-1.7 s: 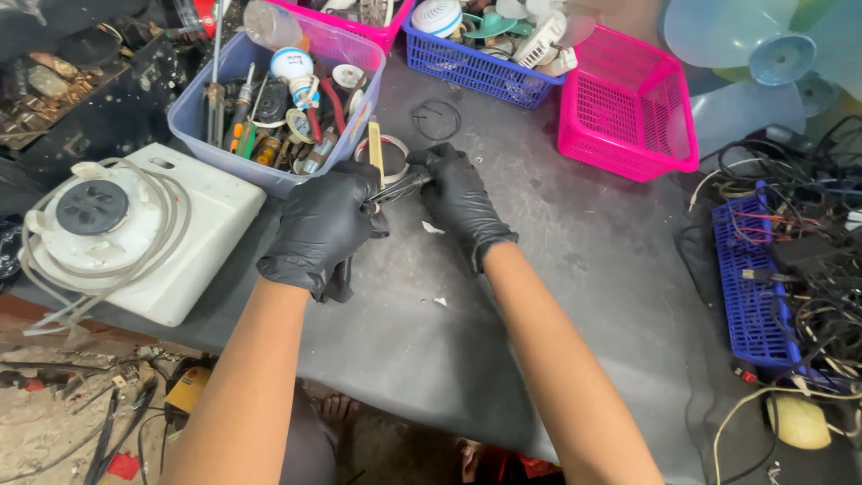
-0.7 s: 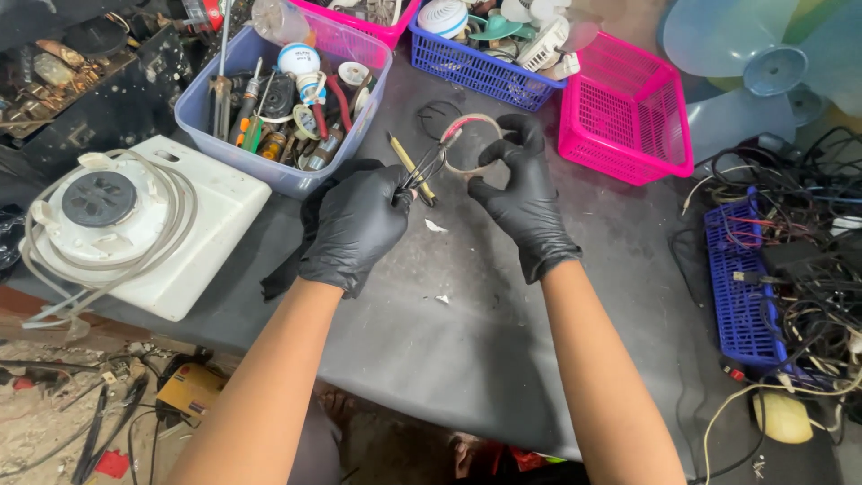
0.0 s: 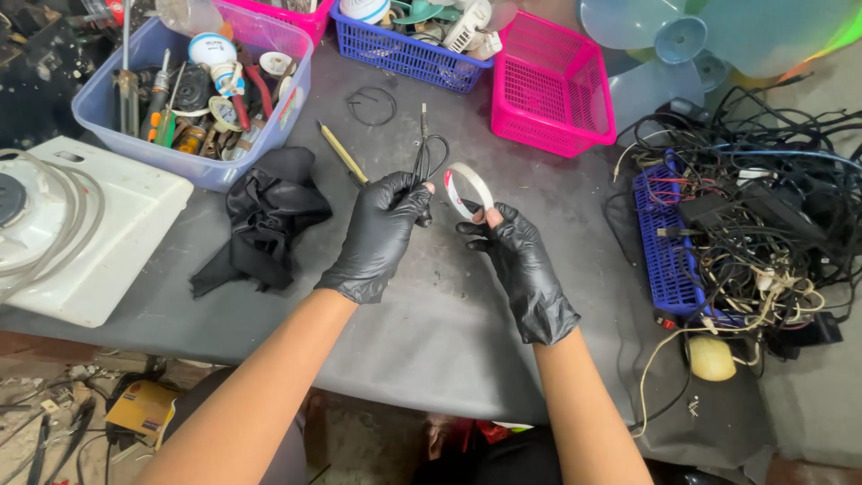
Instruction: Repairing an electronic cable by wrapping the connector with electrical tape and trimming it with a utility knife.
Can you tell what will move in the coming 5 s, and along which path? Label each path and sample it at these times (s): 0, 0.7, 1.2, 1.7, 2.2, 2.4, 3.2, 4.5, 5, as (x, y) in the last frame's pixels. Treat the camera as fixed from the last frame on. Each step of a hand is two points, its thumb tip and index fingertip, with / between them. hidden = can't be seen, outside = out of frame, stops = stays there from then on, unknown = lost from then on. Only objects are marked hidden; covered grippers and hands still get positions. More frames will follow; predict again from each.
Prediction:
black USB cable: (424, 164) (439, 187) (457, 202) (464, 214) (461, 212) (462, 213) (448, 193) (452, 238) (451, 240)
roll of clear tape: (467, 193) (456, 204) (459, 219) (463, 231) (473, 231) (474, 231) (459, 207) (490, 188) (479, 199)
left hand: (434, 183)/(433, 199) (460, 214)/(463, 215) (473, 235)/(479, 232) (473, 249)/(479, 250) (458, 248)/(460, 253) (463, 253)/(466, 254) (444, 233)/(447, 230) (438, 254)/(421, 265) (434, 261)/(433, 247)
right hand: (488, 211)/(478, 215) (438, 228)/(439, 215) (469, 227)/(473, 218) (470, 232)/(477, 231) (504, 213)/(502, 220) (499, 215)/(498, 217) (498, 215)/(480, 222) (476, 233)/(468, 218) (456, 236)/(466, 239)

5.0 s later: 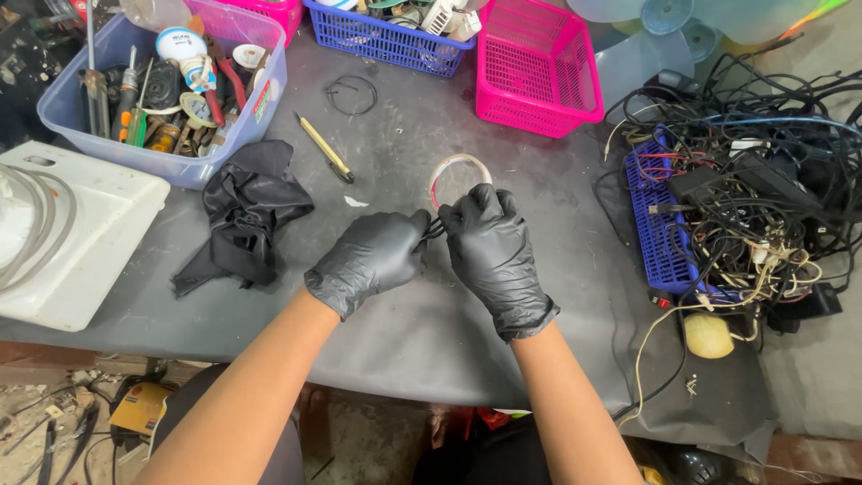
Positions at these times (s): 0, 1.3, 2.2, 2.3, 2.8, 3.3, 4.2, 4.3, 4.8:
black USB cable: (434, 228) (428, 209) (439, 202) (439, 201) (425, 192) (411, 165) (430, 182) (432, 180) (449, 184)
roll of clear tape: (461, 185) (458, 181) (475, 179) (475, 178) (479, 187) (461, 196) (441, 229) (443, 217) (452, 180)
left hand: (416, 249)/(417, 236) (408, 234)/(413, 218) (421, 229)/(432, 191) (422, 225)/(433, 191) (421, 202)/(421, 208) (409, 178)/(408, 189) (418, 199)/(429, 194) (419, 197)/(432, 187) (439, 203)/(438, 200)
right hand: (439, 224)/(449, 226) (442, 231)/(448, 222) (455, 215)/(458, 219) (455, 216)/(462, 217) (450, 213)/(453, 208) (430, 226)/(432, 221) (456, 206)/(454, 221) (445, 214)/(451, 230) (437, 211)/(432, 199)

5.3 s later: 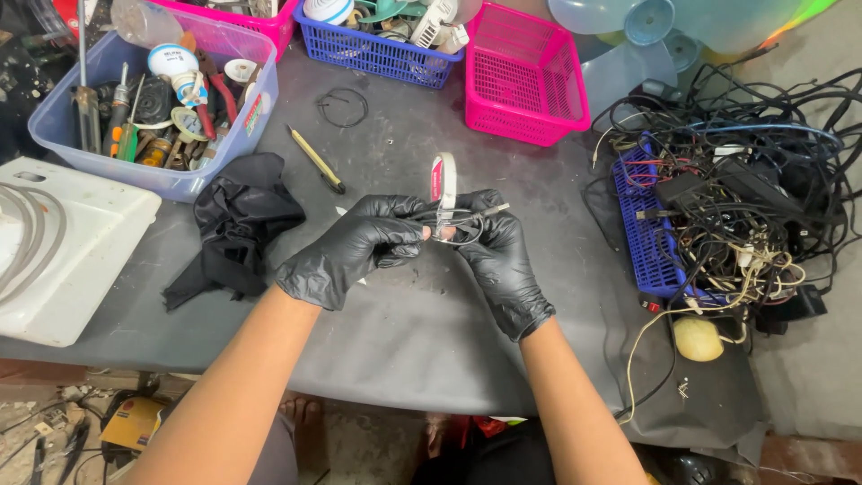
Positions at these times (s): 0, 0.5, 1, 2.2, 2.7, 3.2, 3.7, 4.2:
black USB cable: (450, 224) (454, 241) (458, 261) (393, 164) (439, 205) (452, 207) stops
roll of clear tape: (443, 189) (447, 242) (460, 205) (420, 218) (431, 250) (433, 251) (448, 244) (446, 249)
left hand: (430, 235)/(440, 220) (438, 246)/(445, 238) (438, 265)/(437, 264) (382, 164)/(376, 165) (423, 195)/(414, 216) (428, 208)/(430, 211) (456, 227)/(458, 191) (440, 217)/(444, 205)
right hand: (432, 228)/(438, 215) (463, 222)/(458, 218) (474, 194)/(473, 190) (417, 254)/(424, 244) (465, 202)/(459, 187) (473, 193)/(473, 188) (479, 191)/(481, 188) (481, 194)/(482, 185)

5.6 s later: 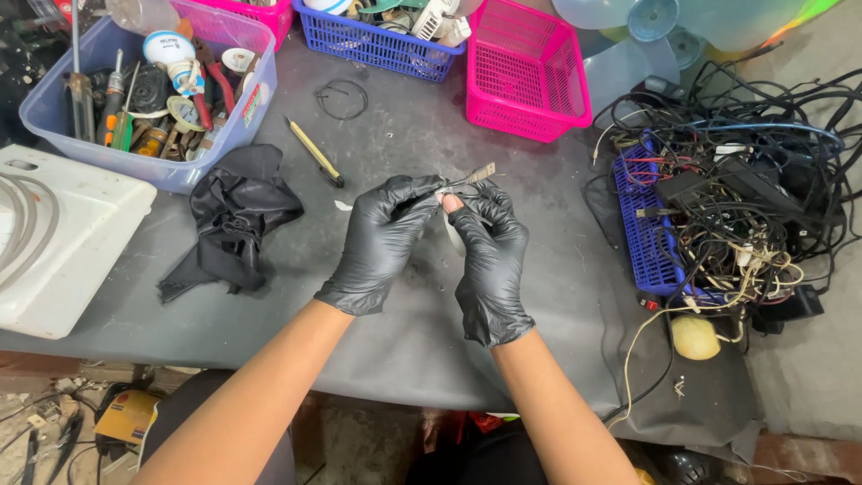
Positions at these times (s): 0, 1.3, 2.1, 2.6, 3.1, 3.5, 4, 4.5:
black USB cable: (447, 190) (444, 187) (411, 177) (339, 155) (324, 144) (377, 148) (406, 164) (407, 167)
roll of clear tape: (454, 232) (441, 206) (389, 229) (316, 194) (306, 191) (371, 207) (401, 223) (402, 225)
yellow utility knife: (314, 151) (314, 151) (314, 151) (314, 151) (325, 132) (433, 183) (475, 205) (459, 207)
left hand: (440, 195)/(441, 183) (436, 186)/(441, 185) (398, 177)/(399, 178) (328, 150)/(333, 148) (319, 140)/(320, 137) (364, 153)/(371, 154) (394, 169)/(401, 175) (395, 173)/(401, 175)
right hand: (438, 191)/(452, 191) (425, 213)/(436, 224) (409, 221)/(415, 231) (337, 148)/(337, 133) (336, 160)/(339, 145) (425, 195)/(427, 180) (474, 216)/(460, 196) (460, 224)/(452, 205)

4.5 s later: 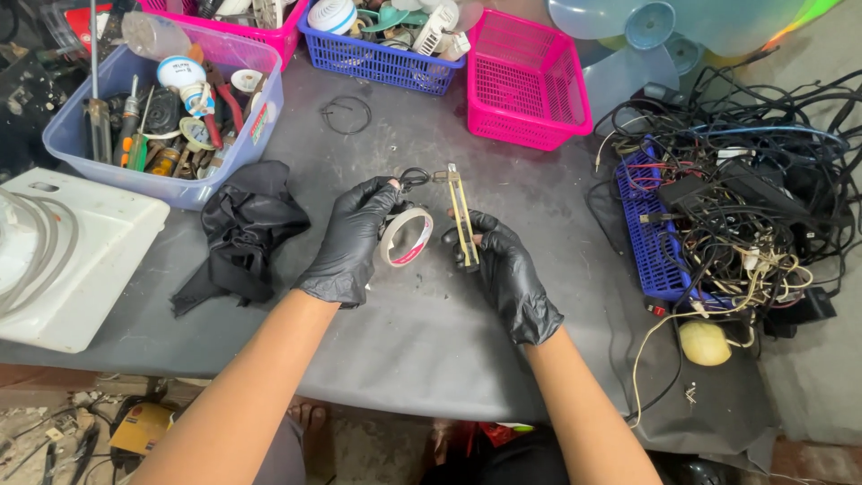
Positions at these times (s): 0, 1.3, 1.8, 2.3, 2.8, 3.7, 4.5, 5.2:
black USB cable: (409, 179) (409, 180) (412, 182) (411, 184) (414, 184) (415, 189) (422, 193) (420, 196)
roll of clear tape: (405, 236) (402, 235) (402, 234) (401, 235) (401, 235) (406, 239) (420, 225) (425, 234)
yellow utility knife: (462, 217) (457, 227) (463, 227) (463, 234) (481, 233) (490, 234) (436, 244) (460, 234)
right hand: (463, 234)/(455, 216) (459, 232)/(453, 223) (459, 227)/(453, 224) (460, 222)/(452, 230) (480, 214)/(468, 225) (486, 213)/(475, 227) (398, 246)/(410, 239) (438, 243)/(441, 242)

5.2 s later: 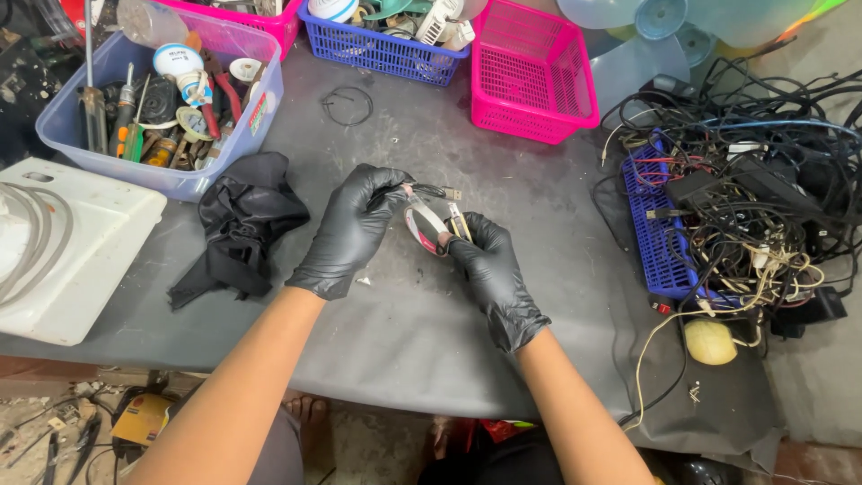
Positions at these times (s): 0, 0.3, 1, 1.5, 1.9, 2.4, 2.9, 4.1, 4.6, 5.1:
black USB cable: (420, 189) (400, 178) (421, 194) (416, 191) (415, 180) (418, 174) (420, 178) (429, 191) (434, 180) (404, 169)
roll of clear tape: (426, 228) (424, 226) (439, 213) (440, 214) (431, 208) (438, 202) (435, 205) (414, 223) (421, 194) (405, 218)
yellow utility knife: (461, 228) (455, 228) (467, 225) (467, 227) (459, 233) (465, 231) (462, 230) (425, 230) (429, 224) (454, 230)
left hand: (410, 188)/(410, 180) (405, 178)/(401, 164) (421, 203)/(418, 189) (409, 199)/(414, 200) (407, 185)/(412, 182) (416, 183)/(406, 171) (416, 191)/(417, 177) (412, 206)/(419, 195) (428, 200)/(425, 179) (401, 187)/(401, 177)
right hand: (439, 237)/(442, 236) (434, 237)/(437, 237) (440, 227)/(445, 229) (444, 224)/(448, 224) (436, 231)/(440, 228) (441, 229)/(447, 229) (436, 237)/(441, 235) (420, 231)/(422, 225) (426, 231)/(425, 221) (441, 229)/(439, 233)

